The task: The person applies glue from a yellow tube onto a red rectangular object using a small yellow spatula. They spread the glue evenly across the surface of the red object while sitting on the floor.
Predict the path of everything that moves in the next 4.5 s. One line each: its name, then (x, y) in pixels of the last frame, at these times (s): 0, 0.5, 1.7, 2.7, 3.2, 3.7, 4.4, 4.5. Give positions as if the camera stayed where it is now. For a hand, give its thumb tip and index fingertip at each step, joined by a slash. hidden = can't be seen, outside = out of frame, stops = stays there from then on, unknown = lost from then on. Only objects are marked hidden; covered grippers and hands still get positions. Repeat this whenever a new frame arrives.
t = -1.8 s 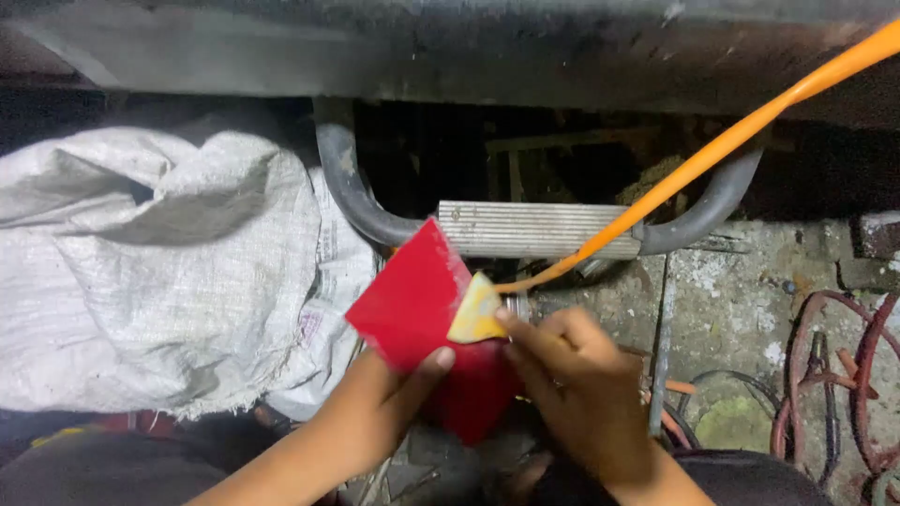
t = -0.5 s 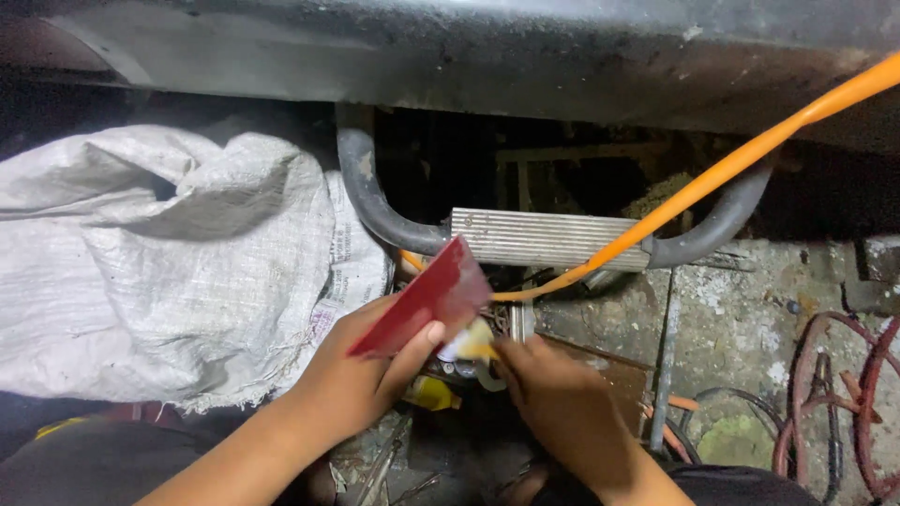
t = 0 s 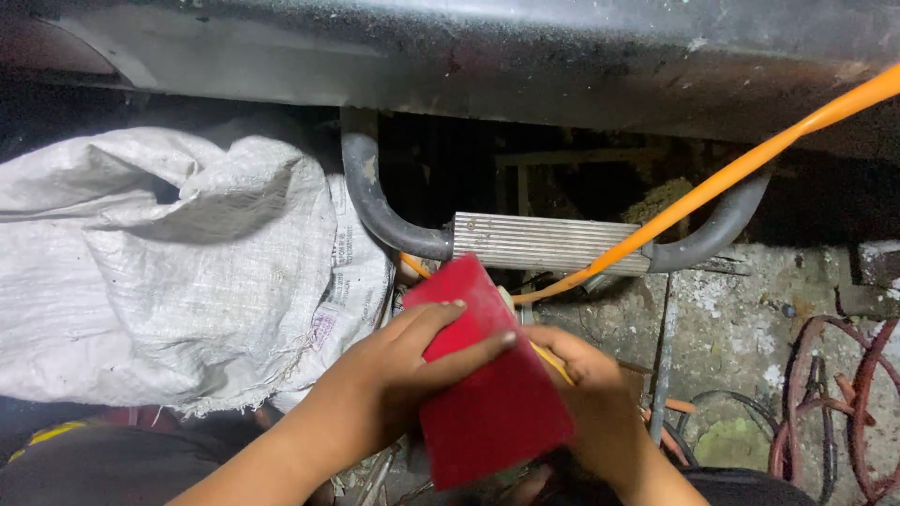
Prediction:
red rectangular plastic sheet: (485, 377) (459, 340) (452, 345) (467, 326) (408, 275) (466, 377) (443, 327) (424, 335)
small yellow spatula: (537, 349) (528, 313) (537, 317) (558, 326) (490, 322) (514, 342) (498, 325) (481, 333)
left hand: (449, 375)/(501, 341) (463, 355)/(453, 386) (451, 364)/(450, 372) (421, 368)/(468, 289) (422, 311)/(435, 308) (446, 401)/(497, 331) (458, 358)/(441, 386) (451, 359)/(457, 350)
right hand: (517, 364)/(503, 342) (556, 359)/(546, 307) (567, 353)/(547, 311) (591, 372)/(551, 325) (510, 373)/(504, 323) (530, 346)/(496, 334) (527, 377)/(514, 324) (519, 386)/(498, 337)

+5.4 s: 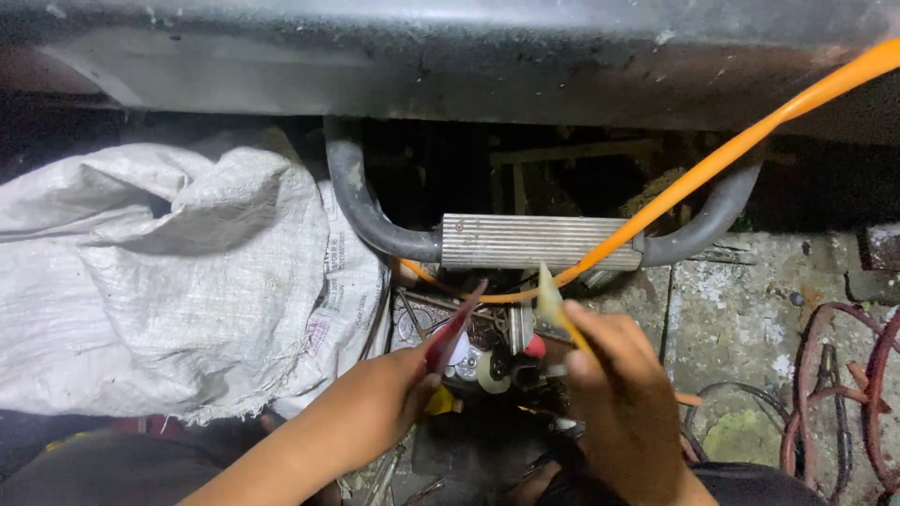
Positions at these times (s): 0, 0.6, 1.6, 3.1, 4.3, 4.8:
red rectangular plastic sheet: (447, 337) (417, 388) (388, 321) (464, 360) (464, 366) (442, 349)
small yellow spatula: (558, 309) (485, 337) (465, 337) (479, 305) (478, 305) (541, 304)
left hand: (433, 381)/(444, 377) (401, 392)/(444, 334) (421, 346)/(404, 369) (409, 384)/(475, 323) (404, 395)/(479, 327) (444, 362)/(448, 371)
right hand: (579, 358)/(567, 306) (501, 349)/(482, 327) (490, 374)/(477, 344) (516, 345)/(486, 328) (511, 348)/(480, 329) (552, 345)/(548, 298)

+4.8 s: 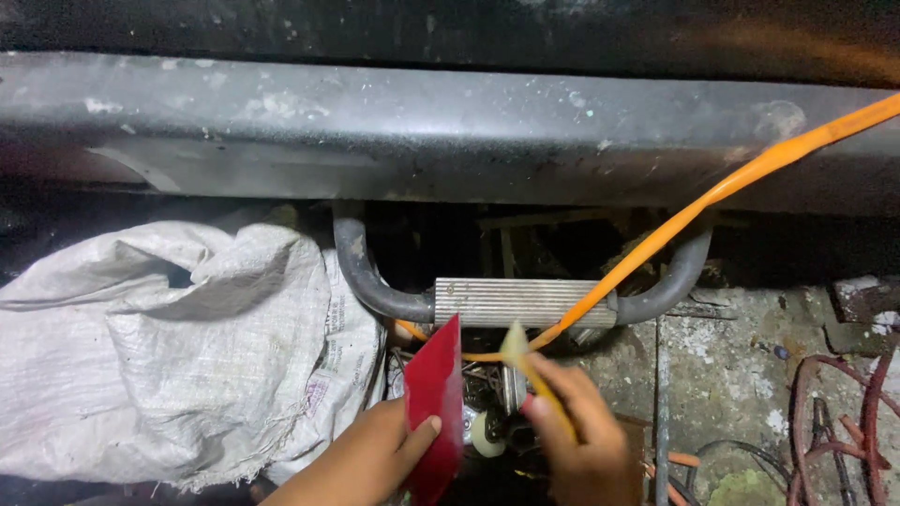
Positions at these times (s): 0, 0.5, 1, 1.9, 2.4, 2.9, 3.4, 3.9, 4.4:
red rectangular plastic sheet: (436, 408) (403, 381) (436, 424) (439, 418) (451, 402) (426, 379) (443, 397) (437, 394) (453, 410)
small yellow spatula: (526, 363) (484, 402) (492, 400) (479, 379) (528, 365) (509, 385) (495, 400) (485, 369) hidden
left hand: (439, 420)/(442, 429) (413, 402)/(431, 364) (429, 460)/(448, 382) (433, 466)/(452, 374) (439, 441)/(461, 384) (393, 429)/(410, 375) (399, 441)/(442, 361) (442, 414)/(444, 420) (408, 446)/(464, 368)
right hand: (537, 401)/(533, 357) (503, 428)/(490, 399) (522, 413)/(501, 391) (495, 393)/(470, 377) (547, 408)/(531, 359) (478, 424)/(469, 407) (524, 413)/(503, 394) (503, 412)/(492, 366) (486, 399)/(479, 420)

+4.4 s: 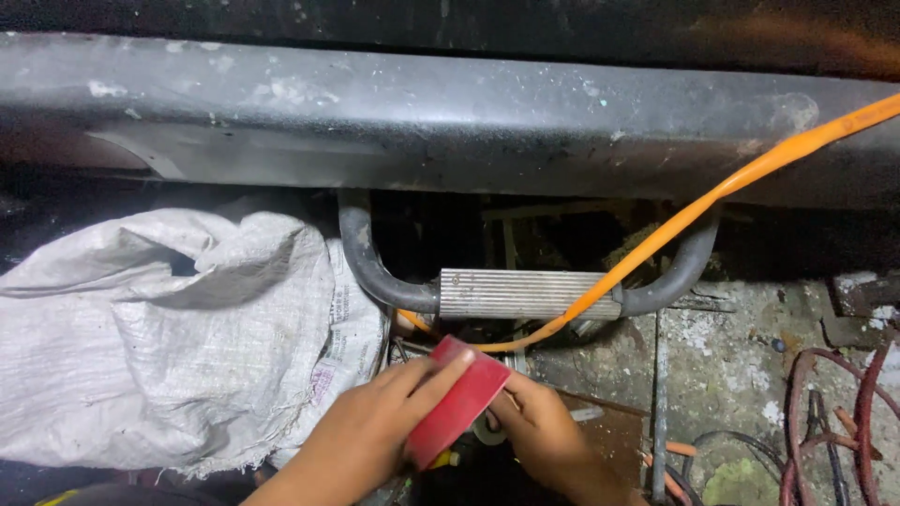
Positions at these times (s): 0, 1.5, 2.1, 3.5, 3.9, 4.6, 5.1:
red rectangular plastic sheet: (454, 399) (441, 385) (367, 345) (364, 334) (465, 422) (438, 380) (448, 394)
small yellow spatula: hidden (543, 328) (467, 362) (506, 368) (496, 357) (505, 370) (520, 337)
left hand: (410, 434)/(466, 357) (390, 430)/(430, 371) (394, 373)/(404, 354) (378, 363)/(389, 325) (424, 435)/(485, 389) (450, 405)/(466, 404) (423, 428)/(479, 426)
right hand: (486, 388)/(480, 409) (566, 362)/(549, 325) (485, 394)/(473, 357) (520, 384)/(502, 349) (515, 373)/(497, 354) (527, 407)/(521, 372) (526, 357)/(497, 347)

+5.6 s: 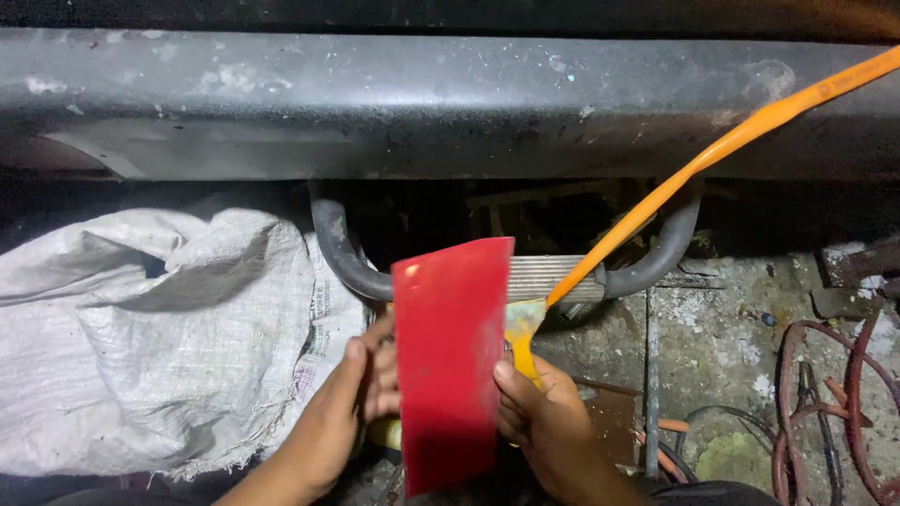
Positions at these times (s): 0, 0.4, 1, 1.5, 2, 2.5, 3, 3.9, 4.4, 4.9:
red rectangular plastic sheet: (449, 363) (419, 358) (398, 339) (428, 361) (365, 317) (438, 356) (422, 355) (433, 348) (415, 343) (434, 390)
small yellow spatula: (520, 335) (495, 334) (469, 342) (501, 328) (475, 354) (479, 355) (459, 345) (489, 336) (460, 327) (477, 336)
left hand: (354, 339)/(398, 309) (422, 388)/(417, 420) (412, 368)/(411, 375) (422, 391)/(410, 404) (381, 352)/(396, 355) (412, 401)/(431, 331) (426, 399)/(412, 405) (417, 391)/(436, 320) (429, 374)/(444, 369) (413, 395)/(443, 345)
right hand: (501, 368)/(518, 388) (484, 362)/(466, 331) (481, 356)/(470, 333) (521, 359)/(506, 312) (500, 375)/(483, 344) (503, 378)/(484, 357) (481, 386)/(471, 345) (517, 358)/(496, 338) (484, 374)/(472, 324) (485, 348)/(463, 334)

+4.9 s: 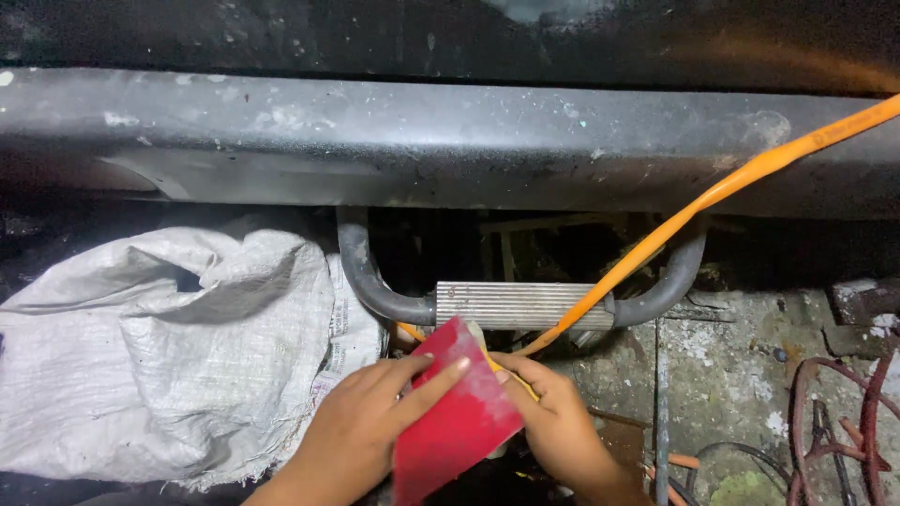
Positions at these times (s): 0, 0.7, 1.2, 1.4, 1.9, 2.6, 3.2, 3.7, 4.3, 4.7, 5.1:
red rectangular plastic sheet: (450, 410) (431, 366) (451, 414) (463, 405) (444, 392) (465, 390) (423, 366) (441, 370) (421, 366) (413, 392) (444, 400)
small yellow spatula: (491, 360) (494, 358) (507, 362) (527, 398) (529, 366) (493, 400) (474, 362) (474, 375) (471, 365) (473, 388) (504, 363)
left hand: (429, 415)/(460, 367) (442, 403)/(445, 395) (435, 420)/(456, 374) (422, 414)/(457, 361) (447, 425)/(427, 448) (422, 429)/(453, 357) (432, 401)/(441, 398) (420, 427)/(443, 350) (436, 402)/(447, 395) (429, 401)/(442, 339) (429, 434)/(452, 367)
right hand: (499, 371)/(477, 358) (516, 401)/(512, 361) (499, 397)/(477, 367) (506, 388)/(483, 379) (542, 409)/(537, 361) (498, 395)/(483, 399) (489, 407)/(480, 364) (491, 393)/(471, 374) (489, 401)/(475, 361) (488, 400)/(476, 391) (529, 380)/(499, 373)

